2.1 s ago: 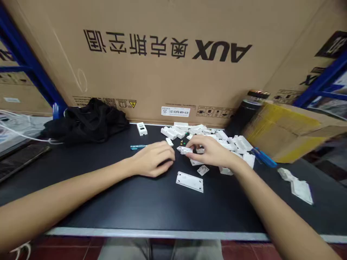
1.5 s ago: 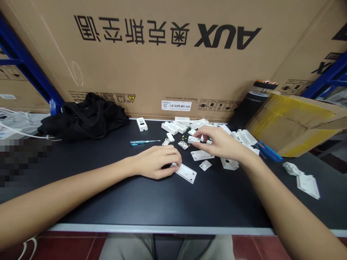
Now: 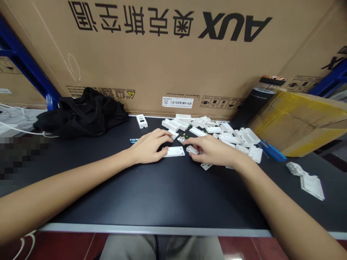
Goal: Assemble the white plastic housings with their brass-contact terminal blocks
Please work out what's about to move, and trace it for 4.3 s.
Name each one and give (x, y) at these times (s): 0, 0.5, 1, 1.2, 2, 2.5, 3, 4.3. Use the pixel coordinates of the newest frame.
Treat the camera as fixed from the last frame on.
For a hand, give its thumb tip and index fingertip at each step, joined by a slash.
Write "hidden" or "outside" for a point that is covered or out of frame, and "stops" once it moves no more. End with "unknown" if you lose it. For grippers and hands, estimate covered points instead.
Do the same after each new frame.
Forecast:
flat white base plate with corner holes: (173, 152) (174, 152) (177, 156) (178, 157) (179, 161) (180, 161) (181, 161) (173, 157)
small white insert block: (192, 150) (195, 148) (188, 147) (186, 151) (180, 157) (179, 159) (181, 158) (172, 156)
left hand: (167, 148)/(173, 144) (168, 147)/(171, 144) (174, 161)/(172, 154) (174, 162)/(173, 154) (173, 162)/(172, 157) (173, 162)/(175, 159) (174, 159)/(172, 160) (173, 161)/(181, 156)
right hand: (193, 154)/(182, 145) (195, 150)/(188, 145) (190, 150)/(184, 146) (190, 152)/(183, 152) (182, 160)/(182, 160) (183, 159)/(183, 161) (183, 160)/(183, 160) (197, 142)/(197, 143)

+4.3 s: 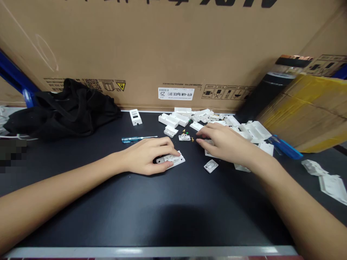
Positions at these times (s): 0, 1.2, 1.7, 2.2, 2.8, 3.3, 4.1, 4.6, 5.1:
small white terminal block with contacts: (184, 137) (183, 142) (188, 147) stops
short white housing with two slots: (136, 117) (136, 117) (136, 117) (136, 117) (136, 117) (136, 117) (141, 117) (164, 119) (177, 123)
long white housing with window: (242, 167) (242, 167) (242, 167) (242, 167) (242, 167) (243, 161) (239, 133) (245, 133) (253, 124)
left hand: (171, 164)/(181, 157) (170, 163)/(171, 157) (171, 162)/(172, 156) (171, 148)/(173, 148) (171, 142)/(172, 142) (172, 154)/(177, 148) (149, 118)/(145, 115) (171, 128)/(170, 121) (182, 140)/(183, 130)
right hand: (199, 139)/(199, 140) (192, 144)/(189, 145) (196, 141)/(201, 146) (222, 144)/(225, 144) (216, 149)/(214, 143) (227, 147)/(242, 147) (239, 136)/(232, 130) (239, 129)/(232, 126) (250, 118)/(243, 114)

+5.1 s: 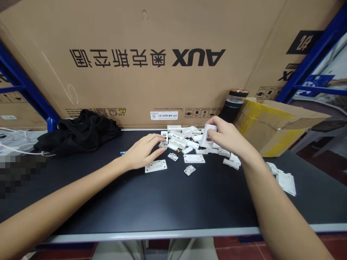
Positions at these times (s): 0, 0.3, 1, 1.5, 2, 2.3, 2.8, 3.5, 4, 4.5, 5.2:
long white housing with window: (208, 136) (170, 147) (156, 161) (166, 179) (164, 168) (162, 161) (156, 149) (153, 144) (152, 143) (154, 145) (155, 147)
small white rectangular cover: (187, 150) (187, 150) (187, 150) (187, 152) (185, 143) (175, 149) (169, 144) (166, 153) (163, 152) (164, 152) (165, 155)
left hand: (164, 149)/(166, 142) (174, 167)/(167, 138) (167, 159)/(165, 155) (173, 180)/(174, 173) (170, 167)/(173, 164) (170, 159)/(172, 158) (162, 154)/(166, 150) (161, 153)/(167, 147) (163, 156)/(167, 146) (164, 159)/(168, 147) (164, 162)/(168, 150)
right hand: (210, 132)/(207, 129) (175, 142)/(176, 143) (192, 152)/(188, 150) (195, 153)/(193, 154) (184, 148)/(185, 149) (178, 149)/(170, 150) (176, 149)/(177, 145) (174, 155)/(169, 152) (174, 154)/(165, 155) (175, 153)/(168, 155) (175, 156)/(168, 155)

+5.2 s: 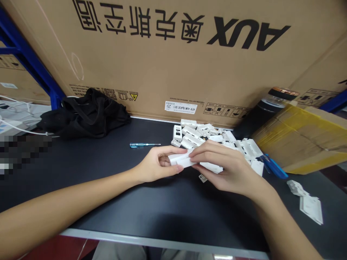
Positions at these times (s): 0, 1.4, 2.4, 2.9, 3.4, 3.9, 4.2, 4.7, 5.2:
long white housing with window: (182, 158) (183, 155) (183, 158) (183, 167) (177, 167) (176, 170) (170, 161) (166, 156) (170, 157)
small white rectangular cover: (186, 162) (184, 157) (184, 160) (184, 170) (179, 169) (178, 171) (172, 163) (168, 157) (171, 158)
left hand: (183, 169)/(187, 154) (184, 162)/(185, 150) (184, 170)/(185, 152) (183, 176)/(176, 162) (186, 171)/(180, 160) (181, 178)/(179, 163) (179, 167)/(171, 156) (178, 156)/(164, 149) (175, 157)/(170, 149)
right hand: (197, 166)/(192, 166) (185, 164)/(188, 152) (187, 174)/(190, 157) (205, 145)/(203, 145) (198, 154)/(194, 154) (200, 154)/(197, 155) (201, 154)/(198, 156) (205, 155)/(204, 158) (208, 155)/(207, 158)

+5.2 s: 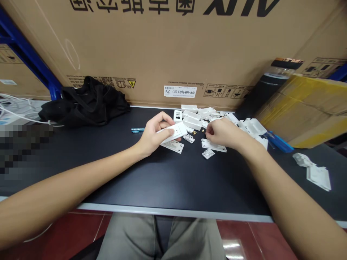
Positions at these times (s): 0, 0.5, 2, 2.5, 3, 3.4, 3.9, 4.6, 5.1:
long white housing with window: (172, 133) (180, 130) (177, 130) (177, 130) (176, 128) stops
small white rectangular cover: (173, 134) (181, 132) (178, 131) (178, 131) (177, 129) stops
tiny green plastic piece: (202, 130) (203, 128) (186, 129) (188, 127) (198, 148) (198, 148) (197, 147) (193, 136) (188, 123)
left hand: (177, 131)/(172, 126) (187, 136)/(178, 127) (185, 134)/(180, 127) (188, 136)/(181, 126) (184, 132)/(178, 124) (181, 130)/(176, 124) (182, 131)/(177, 125) (182, 131)/(177, 125) (186, 129)/(178, 124)
right hand: (211, 135)/(210, 139) (205, 130)/(206, 133) (189, 132)/(189, 133) (189, 129)/(190, 130) (191, 126)/(192, 127) (203, 146)/(200, 146) (205, 146)/(201, 147) (201, 150)/(196, 149) (190, 125)/(204, 127)

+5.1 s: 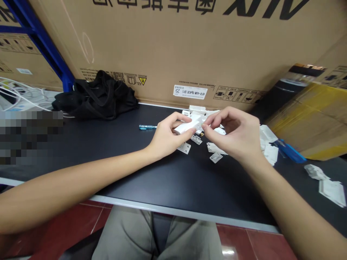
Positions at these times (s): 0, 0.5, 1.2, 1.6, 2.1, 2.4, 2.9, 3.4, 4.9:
long white housing with window: (187, 127) (185, 127) (185, 126) (182, 124) (180, 124) (178, 124) (179, 123) (180, 124) (182, 130)
small white rectangular cover: (188, 128) (186, 128) (187, 127) (183, 124) (181, 124) (180, 125) (180, 124) (181, 125) (184, 131)
tiny green plastic piece: (202, 125) (197, 126) (195, 126) (192, 123) (189, 120) (189, 121) hidden hidden hidden
left hand: (197, 131)/(189, 125) (195, 130)/(188, 125) (194, 131)/(187, 125) (190, 126)/(184, 122) (189, 124)/(182, 120) (188, 124)/(182, 119) (188, 124)/(182, 118) (189, 125)/(183, 120) (191, 128)/(183, 126)
right hand: (203, 127)/(218, 130) (199, 130)/(209, 132) (200, 130)/(203, 133) (197, 131)/(201, 134) (195, 134)/(197, 137) (196, 134)/(196, 137) (196, 135)/(194, 137) (196, 134)/(194, 136) (191, 139)/(193, 125)

